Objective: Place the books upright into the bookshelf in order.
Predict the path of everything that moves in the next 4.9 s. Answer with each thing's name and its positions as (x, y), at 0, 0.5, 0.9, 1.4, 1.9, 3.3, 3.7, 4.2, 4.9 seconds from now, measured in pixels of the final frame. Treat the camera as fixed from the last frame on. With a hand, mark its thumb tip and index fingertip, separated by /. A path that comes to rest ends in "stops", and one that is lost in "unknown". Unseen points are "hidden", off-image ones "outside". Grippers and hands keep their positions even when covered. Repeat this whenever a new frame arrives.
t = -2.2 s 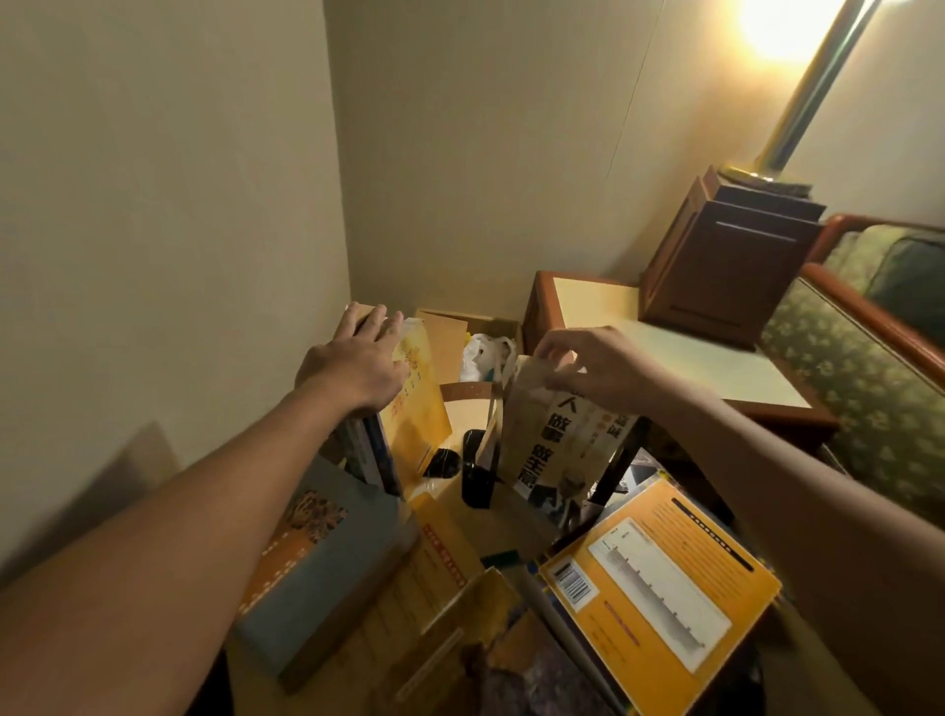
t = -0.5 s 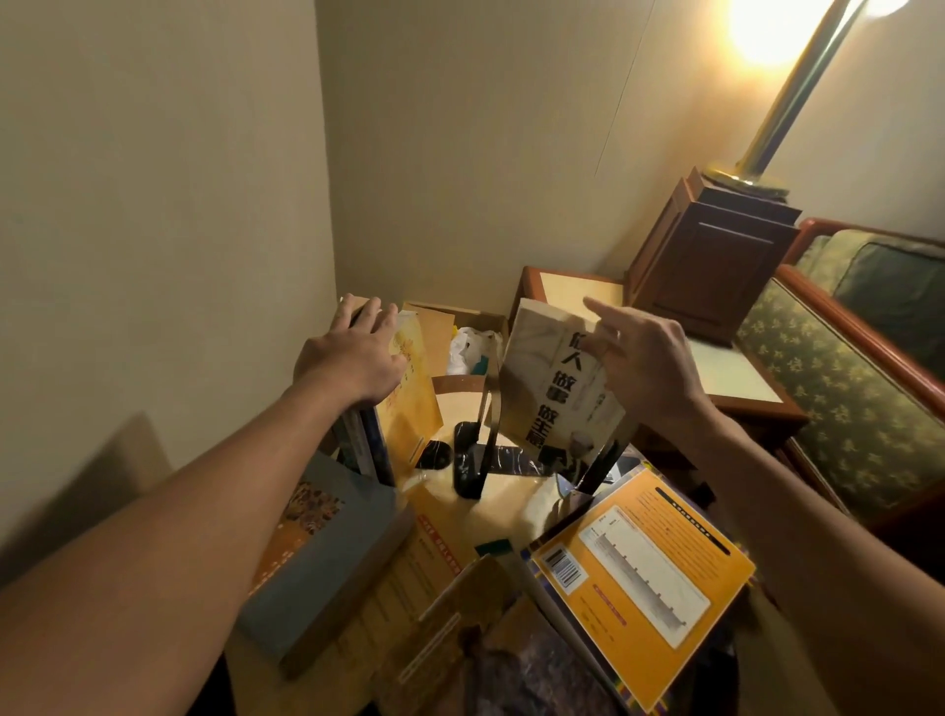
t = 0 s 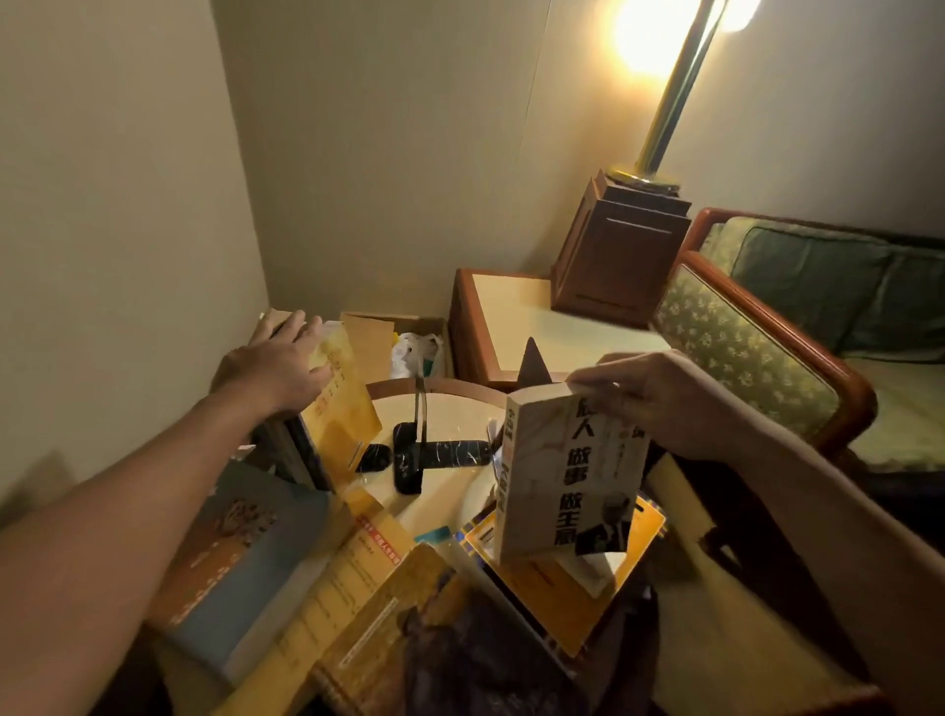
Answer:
cream paperback with black Chinese title: (569, 472) (577, 483) (588, 497) (604, 512) (626, 524) (406, 377) (351, 403) (330, 400) (321, 401)
left hand: (326, 360)/(314, 314) (348, 389)/(343, 336) (584, 429)/(580, 375) (595, 465)/(588, 427) (631, 547)/(636, 515) (326, 418)/(325, 354) (297, 418)/(309, 338) (275, 423)/(291, 339) (262, 411)/(293, 343)
right hand: (591, 392)/(563, 376) (599, 408)/(576, 388) (601, 418)/(574, 401) (624, 458)/(638, 401) (658, 492)/(678, 429) (447, 343)/(437, 278) (353, 359)/(349, 315) (290, 422)/(321, 345) (318, 425)/(302, 356)

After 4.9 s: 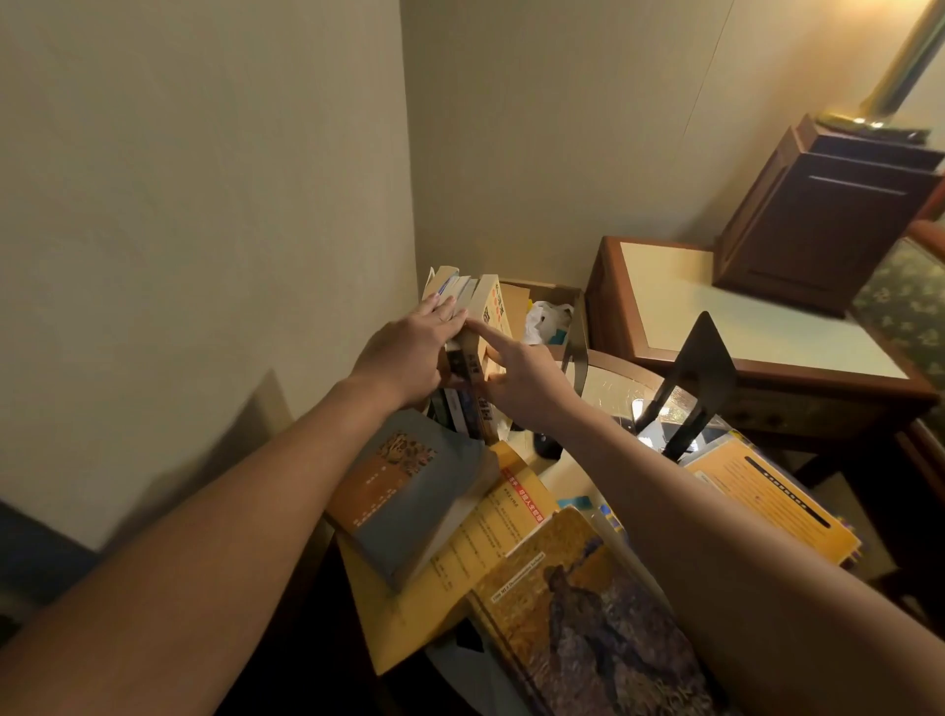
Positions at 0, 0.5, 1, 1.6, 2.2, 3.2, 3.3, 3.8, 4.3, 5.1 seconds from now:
brown Simon & Schuster handbook: (588, 623) (588, 623) (588, 623) (581, 628) (575, 628) (569, 650) (578, 668) outside outside (616, 414)
left hand: (432, 357)/(464, 297) (480, 385)/(491, 313) (554, 547)/(530, 461) (562, 700)/(512, 610) (584, 674)/(531, 599) (555, 656)/(488, 564) (581, 671)/(483, 558) outside/(730, 690) outside/(761, 658) (479, 488)/(438, 436)
right hand: (480, 376)/(471, 310) (512, 400)/(510, 315) (623, 555)/(624, 455) (602, 659)/(599, 572) (588, 666)/(598, 574) (610, 663)/(652, 536) (622, 665)/(668, 538) (769, 684)/(760, 578) outside/(800, 606) (649, 348)/(642, 272)

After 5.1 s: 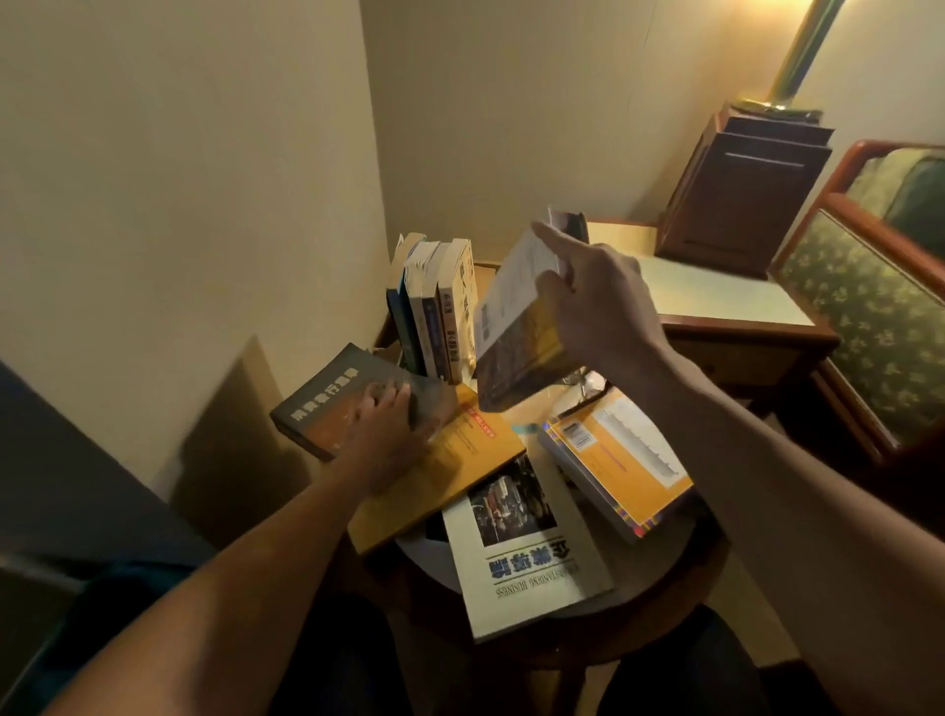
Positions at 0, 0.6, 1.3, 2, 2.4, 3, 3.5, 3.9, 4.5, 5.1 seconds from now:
brown Simon & Schuster handbook: (529, 317) (483, 314) (465, 314) (468, 305) stops
thick gray book with orange band: (354, 404) (354, 404) (354, 404) (366, 416) (361, 416) (341, 416) (381, 428) (488, 453) (522, 462) (551, 477)
left hand: (441, 413)/(406, 377) (436, 422)/(406, 378) (438, 426)/(406, 378) (381, 426)/(347, 414) (344, 423)/(313, 408) (302, 397)/(264, 362) (321, 394)/(291, 324) (447, 412)/(408, 331) (477, 416)/(474, 413) (505, 477)/(552, 491)
right hand: (547, 263)/(542, 208) (464, 261)/(460, 237) (457, 260)/(446, 252) (453, 360)/(456, 316) (422, 408)/(426, 389) (411, 422)/(412, 398) (407, 394)/(419, 332) (517, 429)/(562, 320) (560, 402)/(567, 343) (574, 409)/(592, 349)

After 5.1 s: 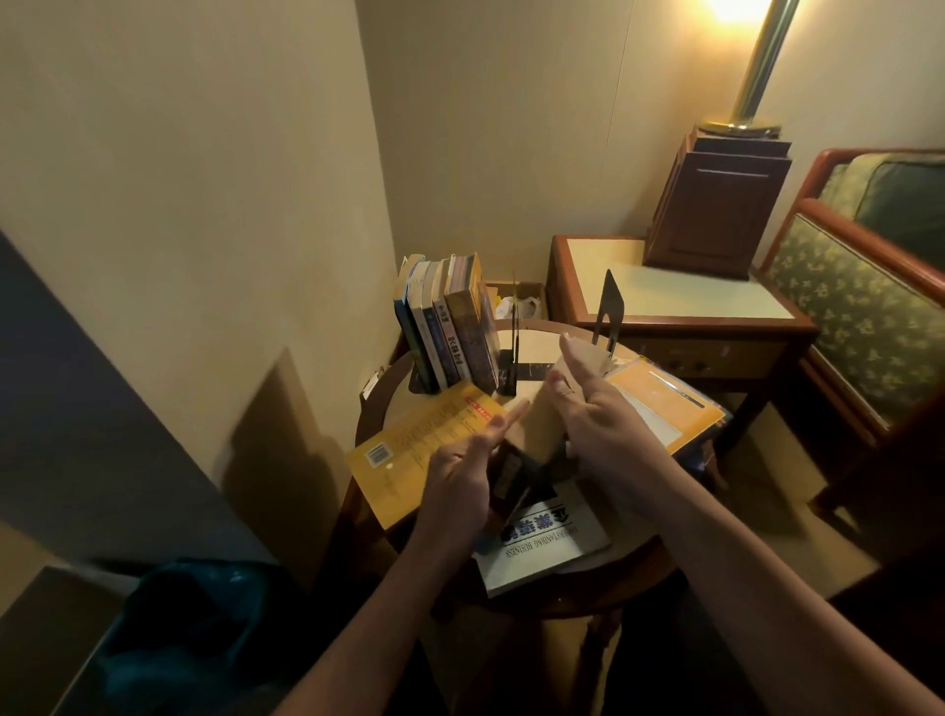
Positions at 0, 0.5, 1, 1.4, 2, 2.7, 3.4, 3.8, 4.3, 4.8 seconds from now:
thick gray book with orange band: (539, 435) (585, 486) (573, 328) (528, 242) (509, 305) (503, 313) stops
orange book with white panel: (657, 409) (657, 409) (657, 409) (657, 409) (657, 409) (657, 409) (657, 409) (657, 409) (657, 409) (637, 415)
left hand: (497, 425)/(533, 432) (602, 479)/(591, 443) (524, 342)/(522, 315) (461, 289)/(441, 276) (452, 341)/(453, 271) (456, 339)/(458, 269) (444, 327)/(454, 273) (492, 389)/(487, 336) (606, 450)/(566, 411) (614, 456)/(577, 409)
right hand: (551, 374)/(565, 329) (633, 425)/(622, 382) (616, 286)/(613, 231) (556, 220)/(538, 178) (500, 249)/(494, 241) (490, 250)/(488, 251) (484, 297)/(493, 264) (575, 400)/(578, 362) (648, 434)/(651, 412) (662, 424)/(676, 395)

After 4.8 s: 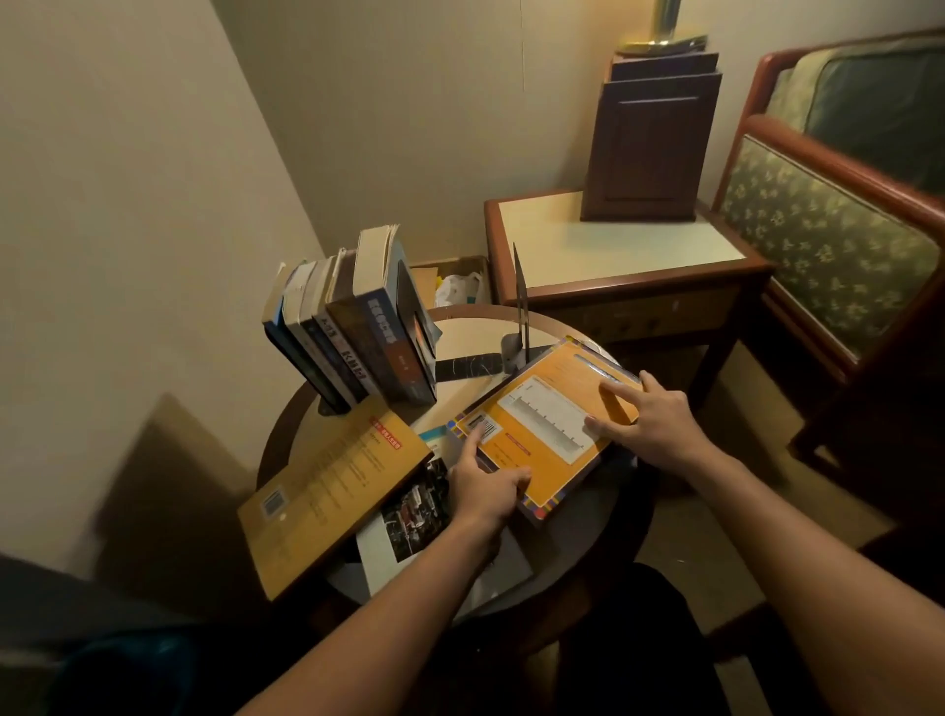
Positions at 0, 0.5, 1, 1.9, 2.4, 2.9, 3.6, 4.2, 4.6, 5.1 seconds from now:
orange book with white panel: (546, 422) (545, 422) (534, 420) (503, 377) (441, 315) (408, 322) (407, 313) stops
mustard yellow paperback: (334, 495) (334, 495) (334, 495) (334, 495) (334, 495) (334, 495) (334, 495) (326, 490) (319, 502) (376, 462)
left hand: (528, 471)/(486, 419) (529, 434)/(512, 409) (490, 428)/(483, 384) (416, 442)/(420, 404) (388, 463)/(364, 420) (382, 463)/(362, 419) (386, 460)/(361, 418) (314, 500)/(259, 493) (274, 526)/(229, 496) (335, 475)/(315, 444)
right hand: (583, 422)/(603, 381) (580, 428)/(603, 393) (588, 433)/(599, 402) (552, 315)/(537, 300) (452, 273)/(438, 263) (386, 325)/(387, 256) (390, 351)/(416, 260) (367, 454)/(393, 399) (370, 485)/(387, 408) (422, 448)/(414, 406)

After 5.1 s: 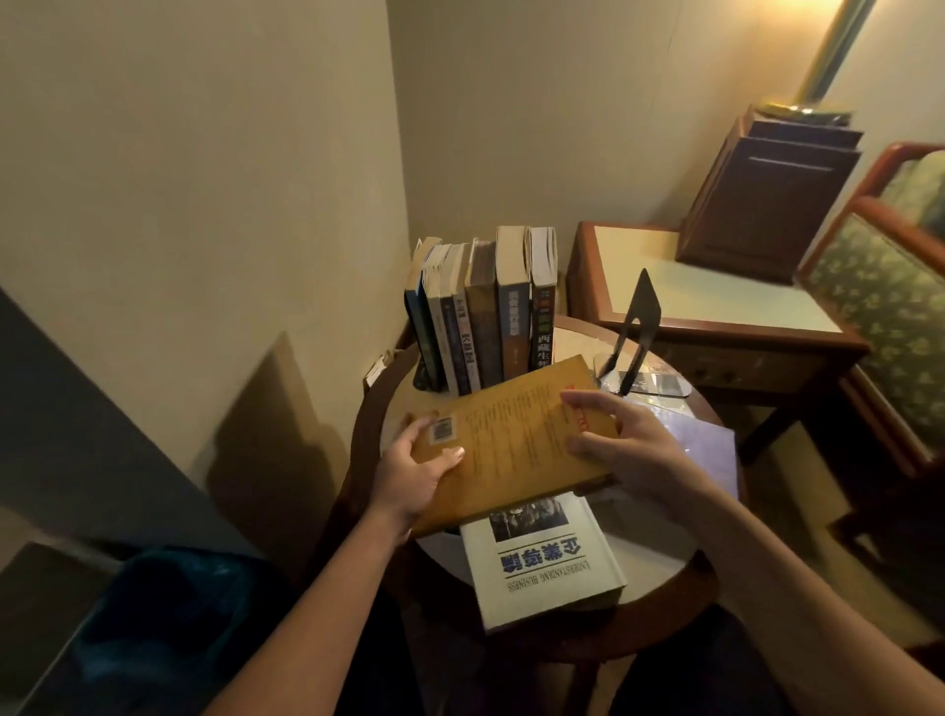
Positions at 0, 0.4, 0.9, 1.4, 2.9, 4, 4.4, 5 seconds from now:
mustard yellow paperback: (509, 443) (633, 408) (610, 306) (549, 304) (593, 394) stops
white Understanding Business textbook: (537, 543) (537, 543) (537, 543) (537, 543) (517, 517) (526, 524) (519, 475) (559, 437)
left hand: (463, 446)/(441, 413) (531, 449)/(508, 422) (529, 471)/(500, 424) (531, 471)/(498, 420) (513, 558)/(476, 506) (499, 552)/(510, 510) (479, 434)/(495, 417) (545, 466)/(542, 408)
right hand: (565, 440)/(559, 399) (666, 391)/(650, 346) (639, 298)/(633, 251) (551, 331)/(556, 258) (549, 542)/(575, 481) (546, 624)/(545, 539) (560, 523)/(550, 458) (575, 422)/(555, 395)

